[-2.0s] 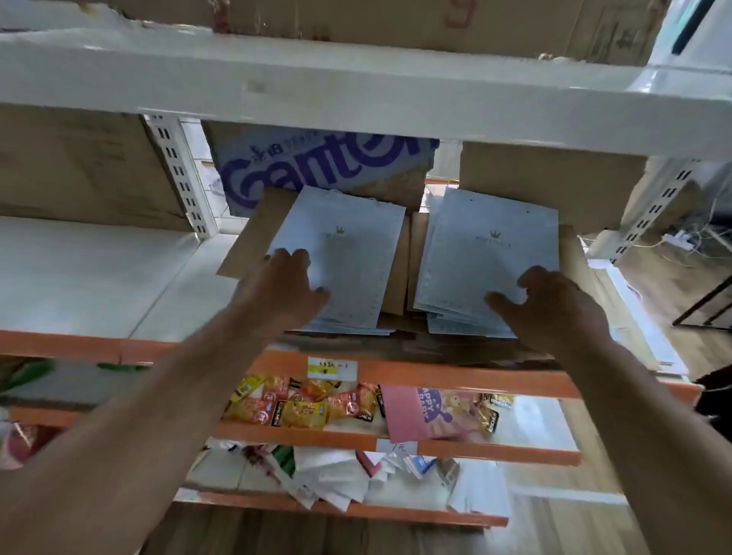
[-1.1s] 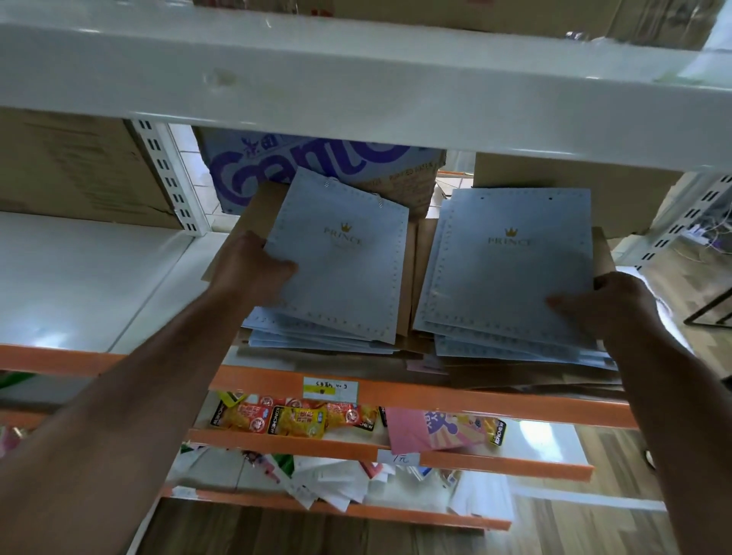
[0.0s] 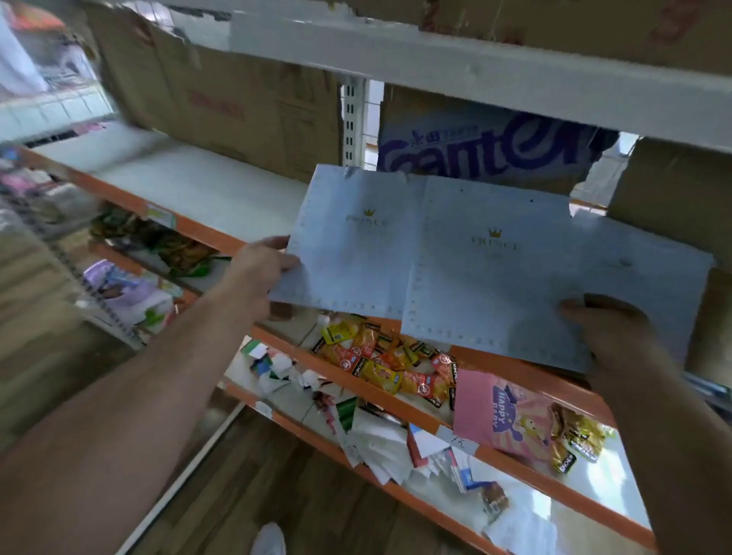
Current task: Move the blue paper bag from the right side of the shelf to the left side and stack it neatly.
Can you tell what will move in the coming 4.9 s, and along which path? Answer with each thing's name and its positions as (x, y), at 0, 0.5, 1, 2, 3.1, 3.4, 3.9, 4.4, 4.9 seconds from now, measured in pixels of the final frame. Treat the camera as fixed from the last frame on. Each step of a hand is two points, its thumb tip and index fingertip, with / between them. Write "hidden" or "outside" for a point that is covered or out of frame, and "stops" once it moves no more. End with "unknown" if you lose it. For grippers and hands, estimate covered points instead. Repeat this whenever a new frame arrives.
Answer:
light blue Prince paper bag: (357, 243) (156, 236) (32, 206) (59, 132) (82, 137) (74, 140) hidden hidden hidden
light blue Prince paper bag: (494, 270) (297, 234) (146, 195) (135, 132) (110, 134) (112, 136) (108, 143) stops
left hand: (298, 264)/(301, 243) (113, 261)/(118, 242) outside/(2, 219) (28, 145)/(32, 140) (64, 141)/(77, 138) (57, 155)/(64, 149) (53, 154)/(66, 149) (32, 142)/(51, 133) (5, 221)/(50, 217)
right hand: (550, 307)/(550, 291) (332, 259)/(335, 253) (177, 207)/(170, 203) (154, 140)/(147, 135) (113, 149)/(113, 147) (107, 143)/(125, 155) (99, 153)/(121, 162) (54, 164)/(83, 159) (1, 283)/(55, 288)

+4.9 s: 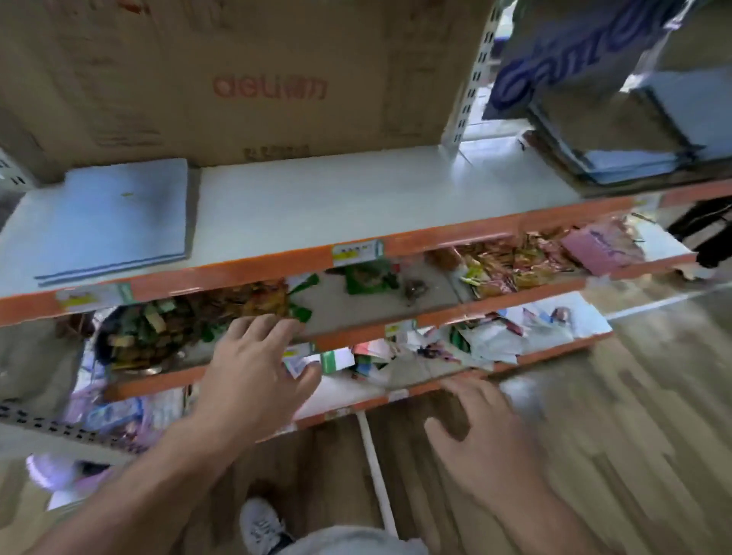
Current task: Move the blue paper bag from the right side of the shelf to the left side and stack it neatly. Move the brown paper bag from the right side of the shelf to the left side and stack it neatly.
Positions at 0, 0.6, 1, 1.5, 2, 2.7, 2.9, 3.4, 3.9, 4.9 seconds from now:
light blue Prince paper bag: (698, 109) (698, 109) (698, 109) (698, 109) (698, 109) (703, 114) (703, 112) (714, 110) (723, 111) (710, 112)
left hand: (319, 360)/(299, 328) (574, 377)/(552, 334) (663, 293)/(639, 266) (700, 210)/(668, 197) outside/(719, 148) outside/(698, 115) (729, 122)/(694, 113) (729, 116)/(696, 108) outside/(715, 114) outside
right hand: (427, 414)/(438, 379) (644, 430)/(649, 400) (719, 337)/(730, 315) outside outside outside outside outside outside outside

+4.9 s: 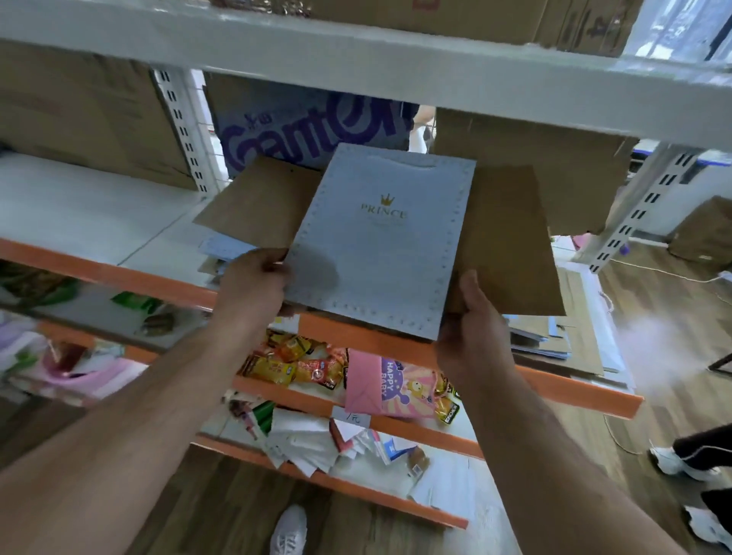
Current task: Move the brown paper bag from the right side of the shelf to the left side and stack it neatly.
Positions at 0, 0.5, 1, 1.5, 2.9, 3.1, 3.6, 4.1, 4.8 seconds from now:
light blue Prince paper bag: (381, 237) (179, 232) outside outside outside outside outside outside outside
brown kraft paper bag: (503, 240) (317, 231) (47, 229) outside (10, 184) (28, 193) (57, 197) stops
left hand: (284, 272)/(294, 255) (72, 304)/(75, 285) outside outside outside outside outside outside outside
right hand: (457, 270)/(438, 273) (255, 272)/(264, 264) outside outside outside outside outside outside outside

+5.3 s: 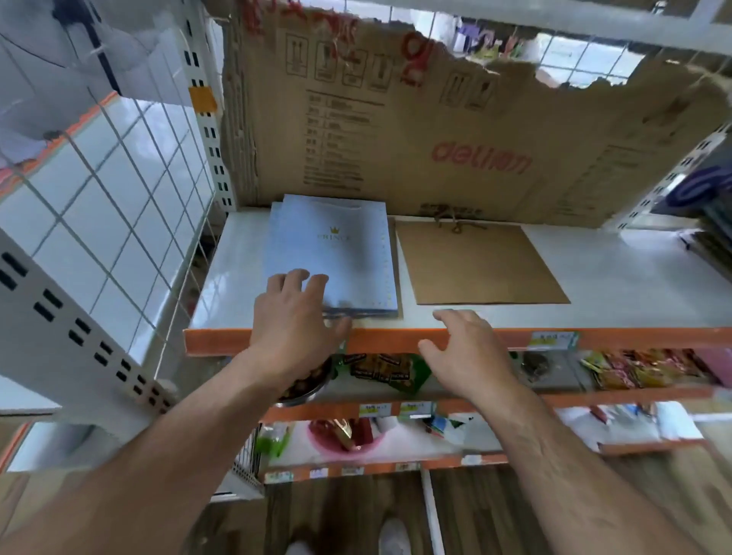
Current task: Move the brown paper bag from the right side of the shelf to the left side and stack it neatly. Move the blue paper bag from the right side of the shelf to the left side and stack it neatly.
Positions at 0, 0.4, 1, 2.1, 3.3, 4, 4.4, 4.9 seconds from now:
left hand: (349, 311)/(325, 270) (420, 432)/(403, 390) outside/(729, 509) outside outside outside outside outside
right hand: (422, 333)/(433, 305) (536, 484)/(542, 446) outside outside outside outside outside outside

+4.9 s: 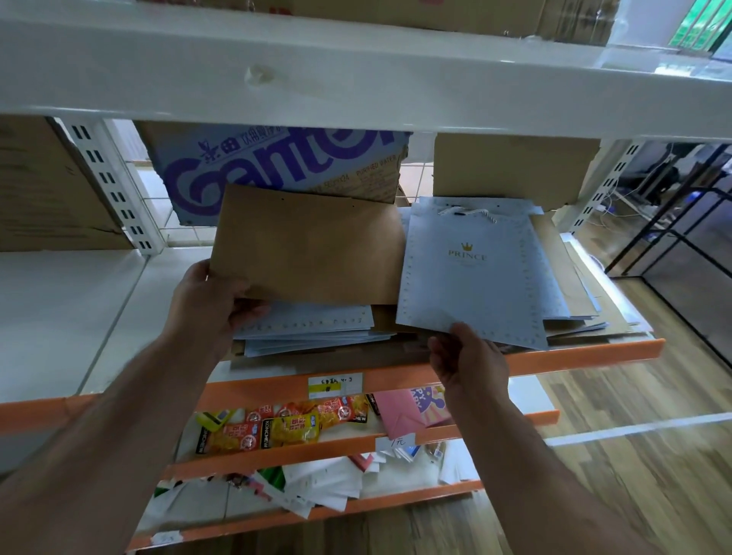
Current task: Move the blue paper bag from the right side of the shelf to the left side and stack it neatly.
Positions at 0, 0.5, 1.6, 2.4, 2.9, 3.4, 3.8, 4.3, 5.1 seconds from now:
brown kraft paper bag: (309, 245) (294, 245) outside outside outside outside (9, 291) stops
light blue Prince paper bag: (471, 275) (461, 256) outside outside outside outside outside outside outside
left hand: (245, 284)/(239, 262) (233, 307)/(225, 270) outside outside outside outside outside outside outside
right hand: (448, 324)/(447, 324) (447, 317)/(451, 307) outside outside outside outside outside outside outside

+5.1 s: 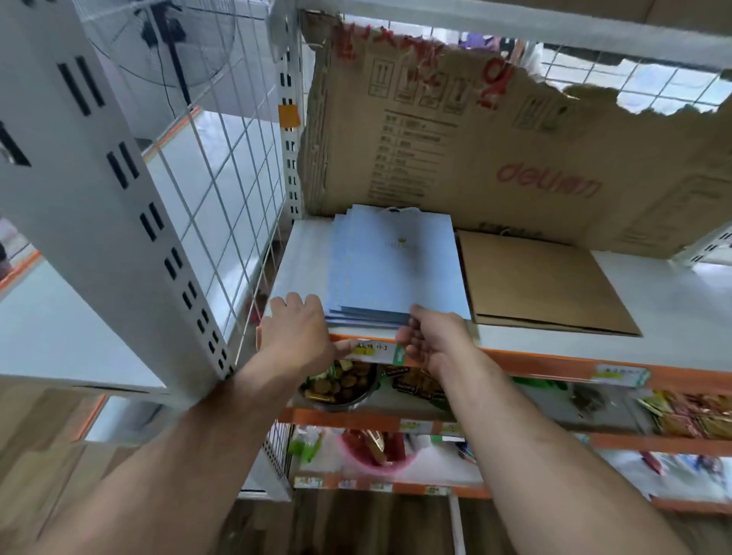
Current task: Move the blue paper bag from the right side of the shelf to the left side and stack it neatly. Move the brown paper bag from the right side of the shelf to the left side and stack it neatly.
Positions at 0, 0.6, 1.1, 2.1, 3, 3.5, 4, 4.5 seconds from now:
left hand: (359, 338)/(312, 309) (380, 391)/(359, 350) (493, 515)/(479, 469) outside outside outside outside outside
right hand: (412, 309)/(409, 322) (455, 420)/(466, 396) outside outside outside outside outside outside

